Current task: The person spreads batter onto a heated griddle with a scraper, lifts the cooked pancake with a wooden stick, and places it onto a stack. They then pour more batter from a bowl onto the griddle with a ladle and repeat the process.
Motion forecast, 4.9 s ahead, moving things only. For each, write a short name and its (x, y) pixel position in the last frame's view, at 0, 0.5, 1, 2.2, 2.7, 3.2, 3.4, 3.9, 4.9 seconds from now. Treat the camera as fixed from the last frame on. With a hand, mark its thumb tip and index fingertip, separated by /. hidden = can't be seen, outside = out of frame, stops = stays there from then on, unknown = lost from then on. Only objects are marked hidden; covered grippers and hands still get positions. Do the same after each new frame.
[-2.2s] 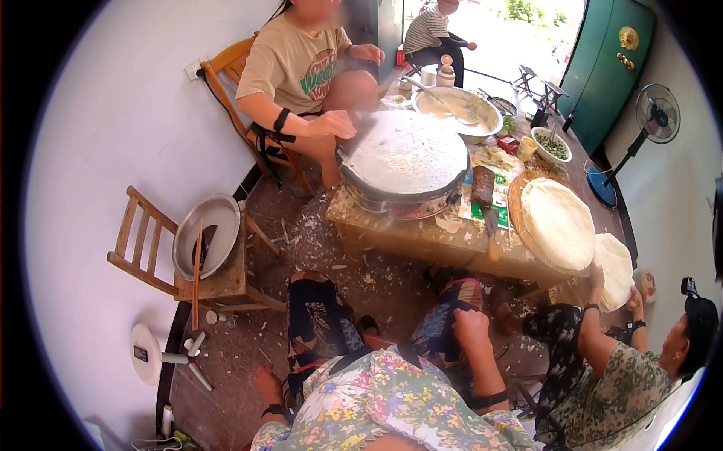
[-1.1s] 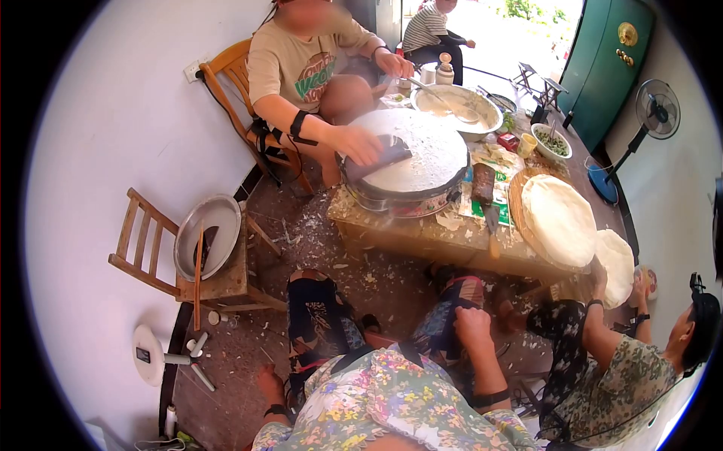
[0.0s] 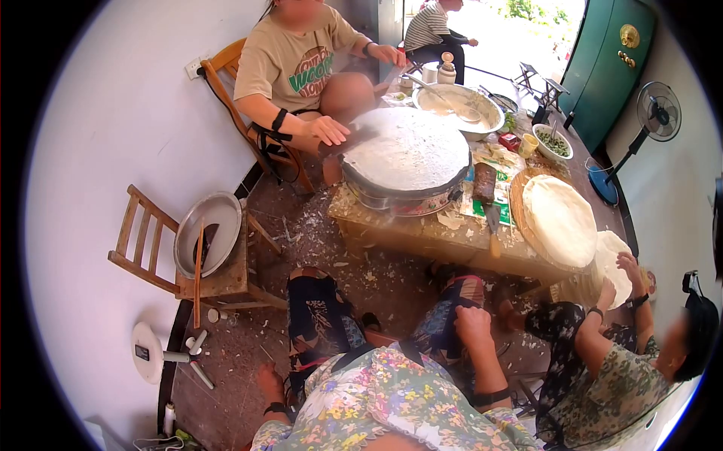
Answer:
left hand: (271, 368)/(273, 365) (271, 371)/(274, 364) (271, 370)/(273, 365) (213, 313)/(200, 299) (199, 310)/(192, 298) (196, 305)/(198, 301) (195, 303)/(196, 297) (200, 293)/(204, 295) (197, 316)/(194, 306)
right hand: (456, 321)/(461, 317) (456, 322)/(460, 316) (457, 321)/(461, 316) (456, 322)/(460, 316) (457, 322)/(459, 313) (456, 321)/(458, 313) (457, 321)/(460, 315) (457, 320)/(461, 317) (467, 311)/(470, 305)

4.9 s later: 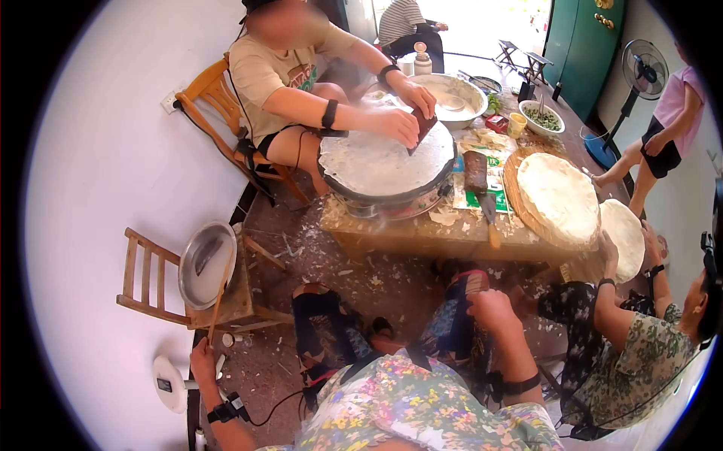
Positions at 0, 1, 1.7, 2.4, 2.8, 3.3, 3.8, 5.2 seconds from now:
long wooden stick: (218, 304) (288, 228) (300, 218) (344, 245) (353, 267) (332, 249) (369, 236) (393, 186)
left hand: (208, 346)/(203, 336) (248, 294)/(245, 275) (246, 262)/(250, 247) (283, 301)/(287, 277) (300, 330)/(300, 311) (303, 320)/(298, 300) (340, 301)/(337, 280) (345, 214)/(350, 198)
right hand: (470, 311)/(473, 303) (296, 225)/(289, 190) (299, 206)/(310, 182) (352, 237)/(360, 211) (353, 252)/(362, 223) (332, 225)/(337, 201) (385, 198)/(388, 187) (413, 173)/(423, 160)

